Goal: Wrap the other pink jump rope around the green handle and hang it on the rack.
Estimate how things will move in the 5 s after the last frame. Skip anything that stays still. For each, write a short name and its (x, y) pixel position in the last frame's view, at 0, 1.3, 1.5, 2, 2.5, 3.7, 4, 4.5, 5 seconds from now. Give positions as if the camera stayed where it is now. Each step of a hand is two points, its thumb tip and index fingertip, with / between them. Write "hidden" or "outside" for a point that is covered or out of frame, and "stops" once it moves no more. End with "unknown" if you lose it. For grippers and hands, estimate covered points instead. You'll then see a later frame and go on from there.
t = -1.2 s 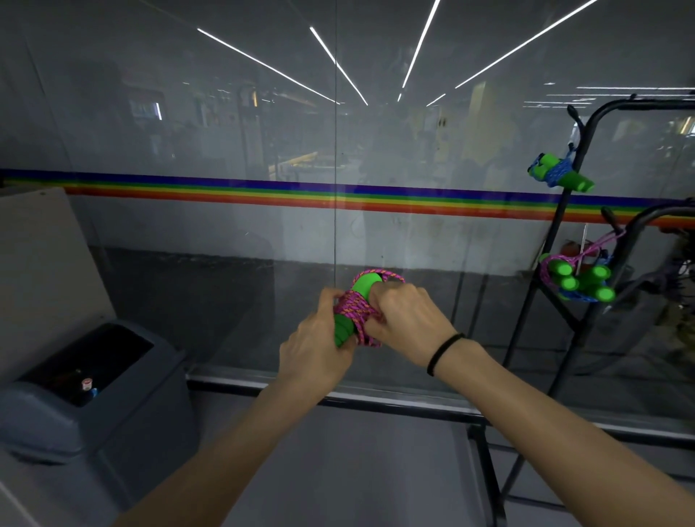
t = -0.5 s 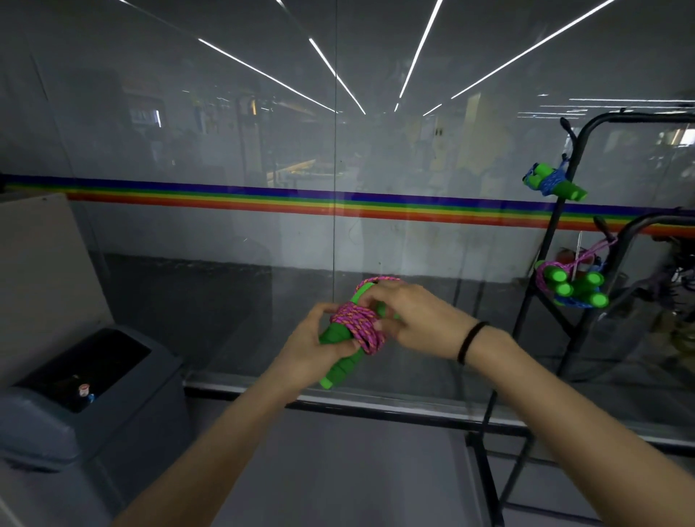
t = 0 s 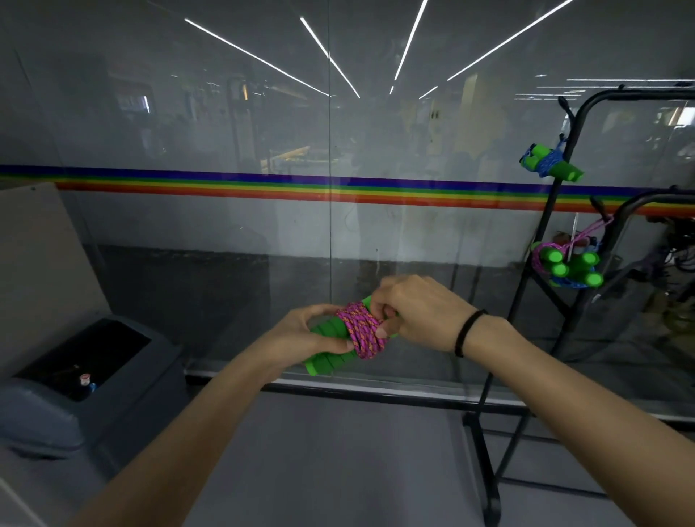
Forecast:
pink jump rope with green handles: (358, 330) (380, 321) (412, 351) (476, 328) (461, 273) (538, 111) (549, 126) (541, 124) (545, 147)
left hand: (354, 350)/(355, 313) (379, 333)/(366, 307) (399, 327)/(396, 293) (476, 294)/(482, 291) (470, 250)/(473, 245) (555, 88)/(556, 82) (562, 103)/(568, 94) (560, 98)/(566, 93) (561, 131)/(568, 125)
right hand: (373, 327)/(376, 318) (392, 265)/(392, 263) (414, 283)/(406, 280) (483, 283)/(483, 275) (479, 243)/(477, 242) (565, 87)/(561, 88) (583, 99)/(575, 101) (572, 95)/(569, 97) (573, 122)/(577, 121)

